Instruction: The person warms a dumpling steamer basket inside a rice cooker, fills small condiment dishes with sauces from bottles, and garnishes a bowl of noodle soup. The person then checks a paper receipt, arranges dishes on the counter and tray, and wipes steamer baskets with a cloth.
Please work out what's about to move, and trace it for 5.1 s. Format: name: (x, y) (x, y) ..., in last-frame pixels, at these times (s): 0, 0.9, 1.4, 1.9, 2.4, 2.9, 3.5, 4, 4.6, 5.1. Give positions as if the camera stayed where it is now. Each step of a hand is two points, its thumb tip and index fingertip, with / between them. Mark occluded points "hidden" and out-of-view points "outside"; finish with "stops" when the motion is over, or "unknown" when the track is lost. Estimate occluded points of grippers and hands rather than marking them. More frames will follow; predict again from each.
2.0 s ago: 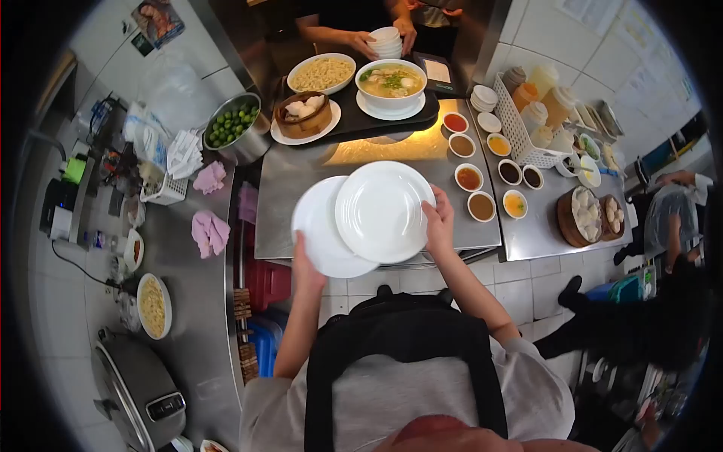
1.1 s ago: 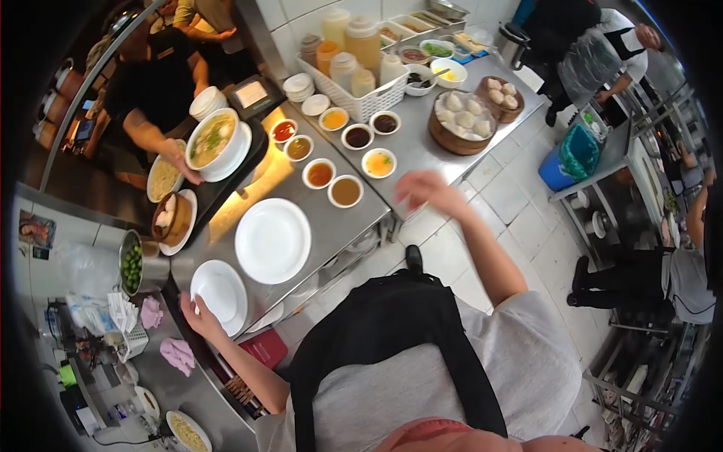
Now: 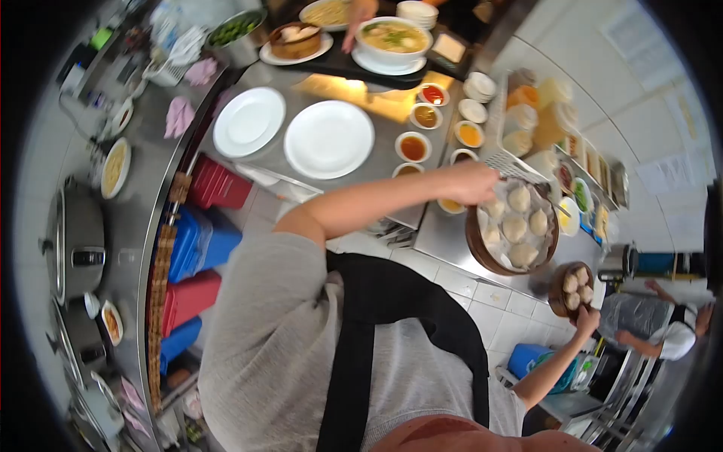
large bamboo steamer of dumplings with paper liner: (513, 225) (241, 116) stops
small bamboo steamer with four dumplings: (573, 289) (330, 132) stops
translucent squeeze bottle of pale liquid: (542, 163) (542, 163) (550, 162) (490, 75) (367, 136) (371, 136) (385, 115) (286, 94) (252, 79) (268, 76)
left hand: (488, 196)/(483, 189) (197, 125)/(200, 121) (175, 164)/(176, 159) (186, 130)/(188, 125) (203, 109)/(205, 105) (203, 109)/(203, 105) (203, 109)/(201, 106) stops
right hand: (582, 304)/(585, 305) (381, 123)/(390, 121) (535, 157)/(560, 166) (483, 74)/(508, 66) (357, 149)/(365, 119) (361, 151)/(354, 122) (370, 125)/(367, 104) (274, 108)/(265, 91) (234, 90)/(227, 85) (252, 92)/(244, 78)

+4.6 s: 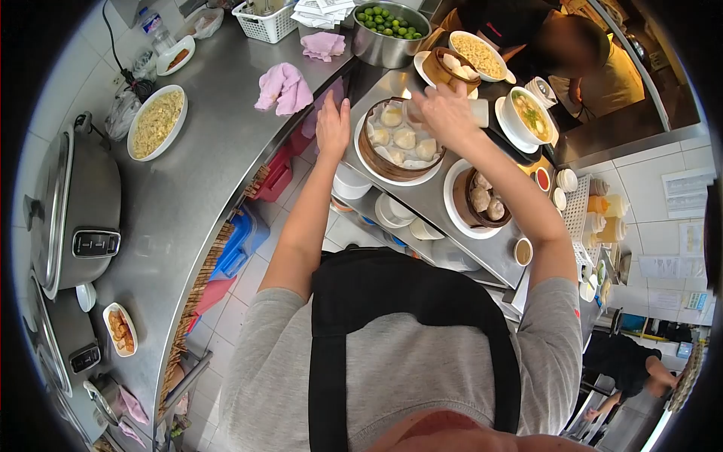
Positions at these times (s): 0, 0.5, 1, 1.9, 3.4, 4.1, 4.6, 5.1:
white round plate: (474, 200) (474, 200) (474, 200) (474, 200) (481, 200) (477, 186) (474, 177) (474, 177)
small bamboo steamer with four dumplings: (487, 198) (487, 198) (487, 198) (487, 198) (491, 195) (487, 182) (484, 173) (484, 173)
translucent squeeze bottle of pale liquid: (448, 112) (472, 124) (534, 179) (592, 242) stops
pink wiping cloth: (284, 88) (284, 88) (284, 88) (284, 88) (430, 219) (486, 213) (493, 192) (429, 208)
left hand: (347, 101)/(329, 93) (345, 101)/(329, 92) (344, 101)/(333, 93) (281, 128)/(275, 122) (474, 181)/(473, 162) (484, 156)/(492, 155) (392, 88)/(390, 71) (378, 138)/(354, 121)
right hand: (428, 114)/(420, 103) (452, 131)/(450, 110) (532, 164)/(532, 146) (604, 258)/(613, 263) (464, 223)/(469, 217) (515, 166)/(512, 164) (517, 173)/(514, 159) (434, 204)/(439, 184)

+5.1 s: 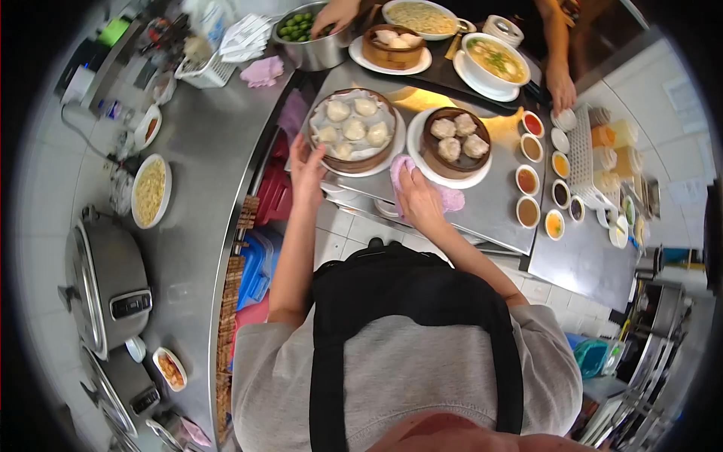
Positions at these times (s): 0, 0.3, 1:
white round plate: (358, 136) (358, 121) (349, 113)
large bamboo steamer of dumplings with paper liner: (352, 129) (351, 114) (342, 105)
pink wiping cloth: (424, 189) (461, 213) (464, 210)
left hand: (324, 146)/(303, 136) (304, 140)/(305, 138) (316, 152)/(327, 149)
right hand: (404, 191)/(401, 169) (465, 194)/(474, 180) (479, 186)/(480, 179)

